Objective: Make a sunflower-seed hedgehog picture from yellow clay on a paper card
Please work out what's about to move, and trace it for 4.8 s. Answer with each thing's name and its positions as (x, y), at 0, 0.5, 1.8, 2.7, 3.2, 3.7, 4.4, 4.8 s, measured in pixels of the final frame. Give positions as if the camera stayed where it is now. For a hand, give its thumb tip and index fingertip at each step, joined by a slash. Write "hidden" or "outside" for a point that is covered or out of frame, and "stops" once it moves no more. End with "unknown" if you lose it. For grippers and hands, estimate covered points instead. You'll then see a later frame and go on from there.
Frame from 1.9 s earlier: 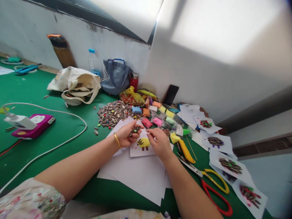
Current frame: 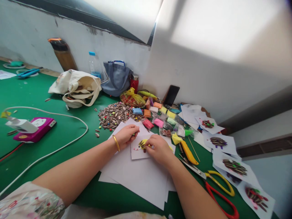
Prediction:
handful of sunflower seeds: hidden hidden (137, 140) (139, 147) (139, 147) (140, 147) (139, 145) hidden
small green clay ball: hidden hidden (136, 141) (140, 148) (140, 148) (141, 147) hidden hidden
left hand: (142, 128)/(139, 131) (145, 138)/(137, 140) (142, 126)/(144, 141) (145, 128)/(146, 148) (147, 131)/(146, 145) (148, 132)/(146, 146) (148, 135)/(142, 141) (137, 138)/(141, 139)
right hand: (147, 146)/(145, 149) (146, 147)/(145, 150) (150, 139)/(147, 137) (147, 140)/(144, 140) (146, 143)/(142, 141) (148, 142)/(145, 141) (151, 139)/(150, 140) (148, 139)/(146, 140)

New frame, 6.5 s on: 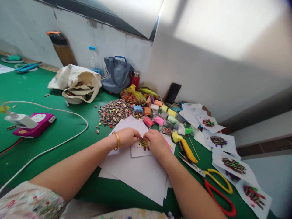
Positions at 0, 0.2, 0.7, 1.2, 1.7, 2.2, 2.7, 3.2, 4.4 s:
striped sunflower seed: hidden hidden hidden hidden (145, 134) (147, 138) (145, 139) (145, 139) hidden
left hand: (136, 139)/(142, 140) (136, 138)/(141, 140) (142, 125)/(146, 133) (145, 127)/(146, 138) (146, 132)/(144, 137) (142, 133)/(143, 135) (141, 134)/(143, 136) (141, 134)/(143, 137) (146, 133)/(146, 138)
right hand: (145, 137)/(144, 140) (145, 137)/(144, 140) (146, 137)/(142, 133) (146, 137)/(143, 136) (148, 135)/(146, 134) (151, 137)/(149, 140) (148, 139)/(147, 141) stops

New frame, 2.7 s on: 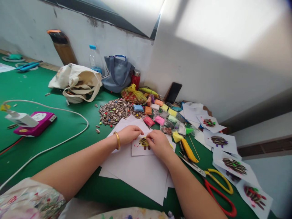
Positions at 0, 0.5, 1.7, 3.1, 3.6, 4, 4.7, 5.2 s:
handful of sunflower seeds: hidden hidden (138, 139) hidden hidden (135, 133) (138, 139) hidden
left hand: (141, 133)/(143, 136) (141, 133)/(143, 136) (147, 132)/(146, 137) (144, 131)/(143, 133) (145, 130)/(143, 133) (140, 120)/(144, 131) (146, 127)/(146, 137) (147, 132)/(143, 136)

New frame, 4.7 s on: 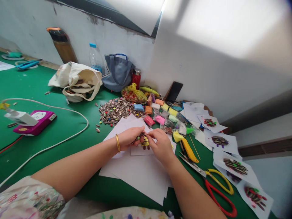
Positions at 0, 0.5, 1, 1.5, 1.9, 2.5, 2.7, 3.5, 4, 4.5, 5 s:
striped sunflower seed: hidden (149, 135) (148, 141) (147, 141) (147, 142) hidden hidden hidden hidden hidden hidden
left hand: (147, 127)/(146, 137) (147, 131)/(143, 136) (144, 128)/(142, 133) (145, 129)/(142, 133) (144, 126)/(142, 133) (147, 125)/(148, 141) (147, 125)/(147, 140) (149, 129)/(148, 140) (148, 128)/(146, 138) (151, 134)/(146, 138) (151, 133)/(146, 138)
right hand: (149, 136)/(147, 138) (152, 135)/(152, 138) (150, 142)/(150, 145) (149, 142)/(150, 145) (149, 142)/(150, 144) (144, 139)/(144, 140) (147, 138)/(145, 139) (149, 136)/(146, 134) (145, 141)/(141, 137) (152, 134)/(151, 131) (152, 136)/(151, 137)

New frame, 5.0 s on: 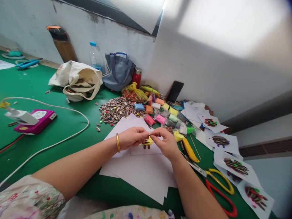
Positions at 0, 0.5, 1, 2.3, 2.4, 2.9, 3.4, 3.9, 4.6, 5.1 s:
handful of sunflower seeds: hidden hidden hidden (136, 133) (135, 134) (138, 141) (138, 144) (142, 141) (139, 144) (139, 135)
small green clay ball: hidden hidden hidden hidden (136, 133) (138, 135) (141, 137) (143, 140) hidden hidden
striped sunflower seed: (149, 134) (150, 143) (149, 143) (149, 143) hidden hidden hidden hidden hidden hidden
left hand: (151, 132)/(146, 138) (145, 126)/(143, 132) (146, 126)/(143, 133) (142, 123)/(143, 131) (141, 121)/(144, 131) (143, 126)/(147, 135) (145, 127)/(147, 137) (149, 130)/(150, 138) (152, 133)/(148, 138) (147, 127)/(144, 133)
right hand: (152, 136)/(152, 137) (154, 144)/(152, 146) (154, 143)/(153, 146) (150, 142)/(152, 144) (150, 141)/(152, 143) (142, 143)/(139, 139) (144, 142)/(140, 141) (151, 136)/(147, 136) (154, 133)/(153, 132) (154, 132)/(153, 133)

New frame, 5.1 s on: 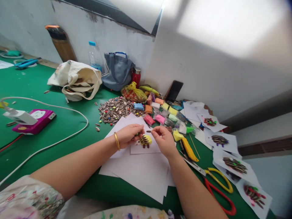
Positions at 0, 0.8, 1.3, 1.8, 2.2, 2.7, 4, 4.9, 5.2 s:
small green clay ball: hidden hidden hidden hidden hidden hidden (137, 136) (148, 150) (146, 149)
striped sunflower seed: (149, 131) (146, 135) (145, 135) (144, 135) (144, 136) (144, 135) hidden hidden hidden
left hand: (146, 127)/(144, 133) (139, 135)/(145, 135) (139, 135)/(145, 135) (139, 135)/(144, 135) (139, 135)/(144, 135) (139, 135)/(143, 135) (142, 124)/(147, 132) stops
right hand: (153, 132)/(152, 133) (150, 135)/(149, 137) (149, 135)/(146, 136) (148, 135)/(146, 137) (148, 135)/(145, 138) (148, 135)/(145, 137) (142, 142)/(140, 136) (157, 134)/(152, 131) (151, 149)/(148, 148)

